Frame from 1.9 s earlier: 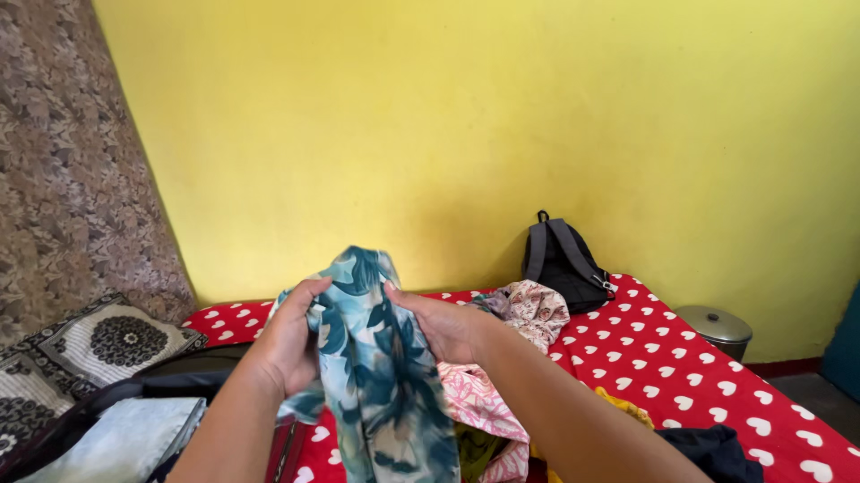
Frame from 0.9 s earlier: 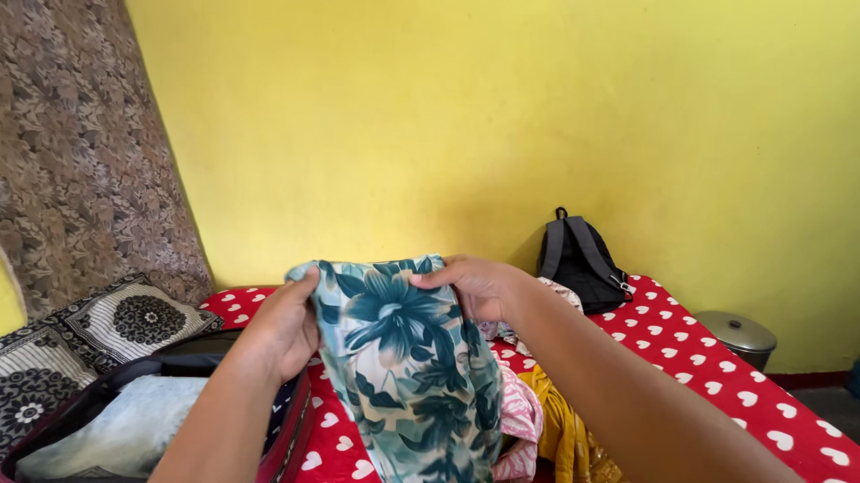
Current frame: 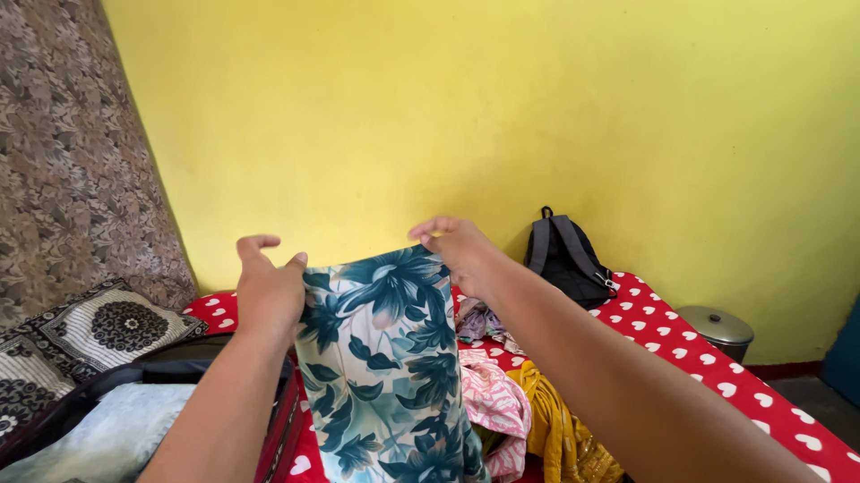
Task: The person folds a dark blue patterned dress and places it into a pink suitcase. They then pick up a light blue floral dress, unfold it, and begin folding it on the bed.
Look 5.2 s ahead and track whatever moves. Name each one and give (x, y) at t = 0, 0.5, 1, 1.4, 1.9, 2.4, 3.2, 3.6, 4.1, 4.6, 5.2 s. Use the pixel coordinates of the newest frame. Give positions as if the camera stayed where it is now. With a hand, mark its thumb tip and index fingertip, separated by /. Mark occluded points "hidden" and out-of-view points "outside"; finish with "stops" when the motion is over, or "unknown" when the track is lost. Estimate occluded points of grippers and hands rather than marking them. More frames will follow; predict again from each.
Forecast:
light blue floral dress: (384, 368) (394, 372) (380, 365) (359, 359) (382, 370) (370, 382) (373, 385) (385, 393) (386, 396) (412, 400) (372, 465)
left hand: (302, 259)/(289, 255) (332, 291)/(324, 262) (321, 261)/(302, 262) (309, 233)/(304, 241) (356, 285)/(355, 289) (340, 248)/(328, 246) (248, 267)/(231, 267) (249, 291)/(238, 288) (256, 321)/(243, 319) (309, 381)/(302, 358) (367, 363)/(378, 375)
right hand: (420, 241)/(416, 229) (433, 286)/(422, 258) (425, 257)/(434, 243) (424, 240)/(426, 235) (424, 239)/(427, 235) (369, 328)/(385, 295) (414, 368)/(418, 356) (438, 385)/(445, 381) (461, 366)/(465, 358) (490, 343)/(485, 330) (357, 338)/(367, 381)

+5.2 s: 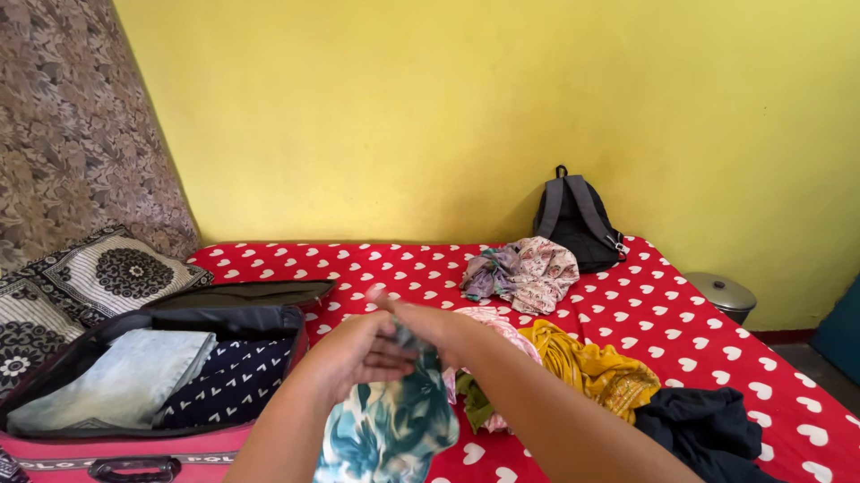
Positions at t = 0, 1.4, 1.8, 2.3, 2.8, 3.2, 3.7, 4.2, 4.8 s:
light blue floral dress: (390, 419) (408, 383) (443, 382) (459, 362) (467, 353) (426, 396) (421, 419) (419, 433) (434, 379)
left hand: (386, 322)/(396, 334) (314, 372)/(313, 365) (353, 434)/(378, 414) (411, 424)/(404, 398) (404, 436)/(400, 424) (331, 381)/(336, 387) (318, 400)/(322, 387) (331, 436)/(332, 432) (330, 405)/(347, 395)
right hand: (376, 297)/(383, 339) (506, 295)/(506, 289) (456, 267)/(469, 261) (423, 249)/(444, 235) (467, 229)/(480, 224) (529, 289)/(539, 294) (524, 308)/(542, 325) (523, 355)/(526, 347) (561, 361)/(559, 356)

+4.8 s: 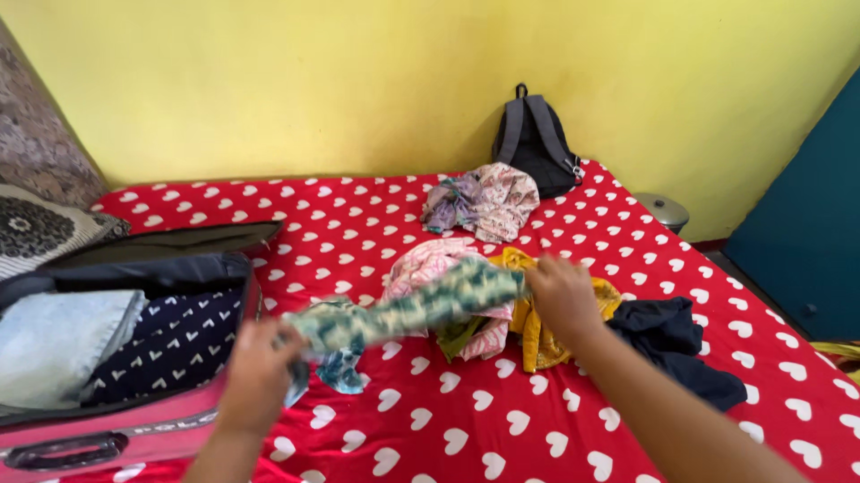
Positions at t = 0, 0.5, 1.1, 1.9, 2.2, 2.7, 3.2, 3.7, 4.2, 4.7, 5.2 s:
light blue floral dress: (403, 314) (394, 446) (396, 456) (386, 453) (360, 474) (360, 482) (363, 475) (352, 473) (360, 481) (371, 472) (371, 454)
left hand: (289, 353)/(307, 341) outside outside outside outside outside outside outside outside/(300, 474) (375, 478)/(357, 440) (362, 470)/(338, 432)
right hand: (534, 284)/(531, 278) outside/(564, 476) outside/(576, 469) (380, 470)/(362, 461) (382, 428)/(358, 428) (369, 429)/(344, 434) (345, 415)/(342, 407) (286, 436)/(268, 414) (407, 447)/(392, 410) outside/(391, 469) (462, 439)/(464, 397)

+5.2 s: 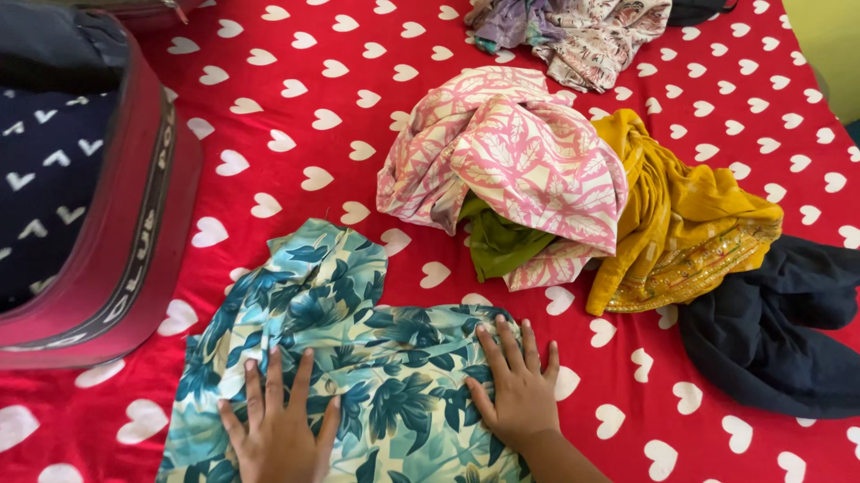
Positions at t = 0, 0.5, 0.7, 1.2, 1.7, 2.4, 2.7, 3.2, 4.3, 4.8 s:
light blue floral dress: (349, 382) (355, 372) (357, 373) (341, 401) (343, 392) (469, 387) (468, 359) (458, 387) hidden hidden
left hand: (336, 400)/(306, 350) (332, 394)/(306, 349) (332, 394)/(306, 350) (221, 460)/(157, 473) outside (627, 402)/(524, 327) (526, 357)/(482, 340) (309, 341)/(433, 298) unknown
right hand: (470, 378)/(483, 328) (468, 375)/(480, 326) (469, 376)/(481, 326) (466, 377)/(478, 326) (467, 407)/(479, 331) (678, 201)/(594, 206) (764, 164)/(666, 165) (556, 150)/(511, 235) unknown

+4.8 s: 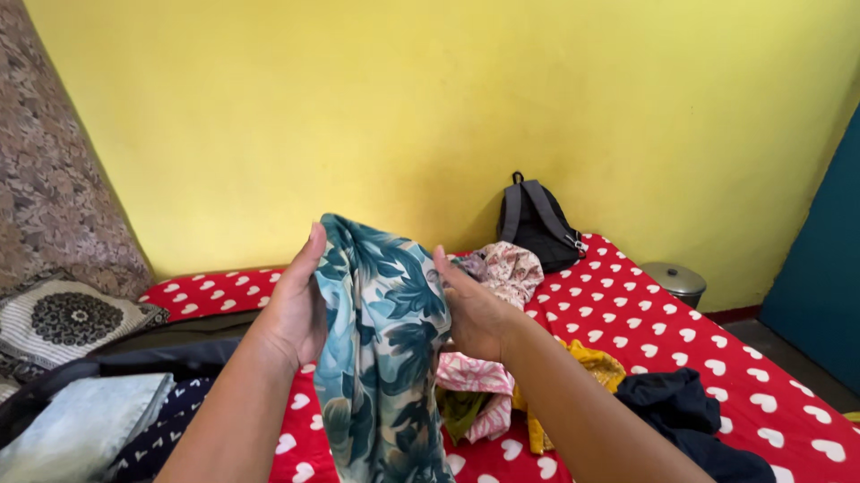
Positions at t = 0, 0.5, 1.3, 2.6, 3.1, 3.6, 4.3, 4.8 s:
light blue floral dress: (380, 346) (391, 398) (382, 379) (399, 378) (393, 368) (404, 371) (363, 375) (341, 395)
left hand: (316, 225)/(378, 243) (357, 338)/(353, 335) (309, 260)/(317, 262) (357, 297)/(342, 284) (342, 264)/(346, 284) (396, 290)/(393, 275) (355, 250)/(345, 253) (339, 266)/(327, 268)
right hand: (440, 249)/(395, 290) (411, 272)/(401, 281) (428, 253)/(410, 246) (449, 260)/(459, 240) (441, 254)/(446, 253) (379, 265)/(389, 255) (405, 424)/(391, 397) (378, 427)/(371, 413)

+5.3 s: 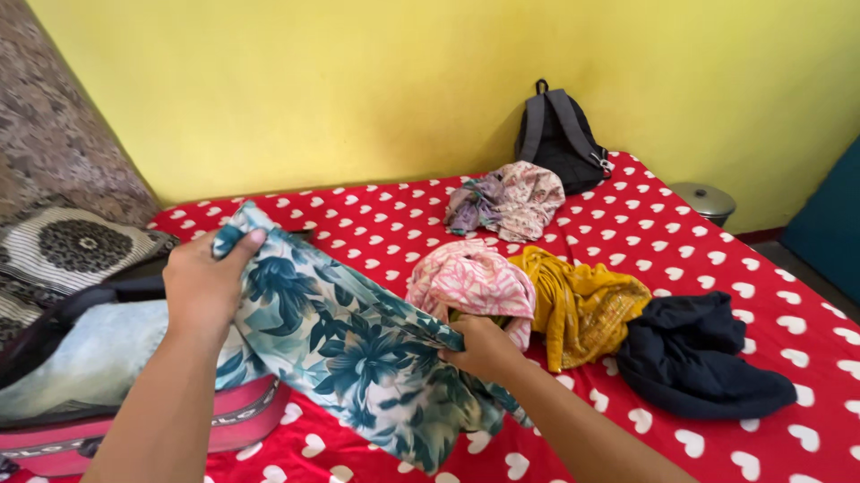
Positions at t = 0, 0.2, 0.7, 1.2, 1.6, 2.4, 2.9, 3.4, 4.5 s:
light blue floral dress: (360, 346) (359, 363) (408, 349) (447, 448) (441, 467) (456, 450) (449, 444) (448, 447) (453, 456)
left hand: (263, 236)/(252, 240) (268, 299)/(267, 304) (295, 346)/(296, 329) outside outside (363, 461)/(357, 429) (392, 443)/(390, 428) (347, 422)/(335, 423) outside/(307, 481)
right hand: (440, 360)/(445, 343) (466, 369)/(474, 355) (535, 350)/(526, 324) outside/(539, 480) (550, 480)/(536, 482) (503, 415)/(503, 398) (503, 391)/(504, 380) (501, 369)/(511, 363) (499, 415)/(513, 372)

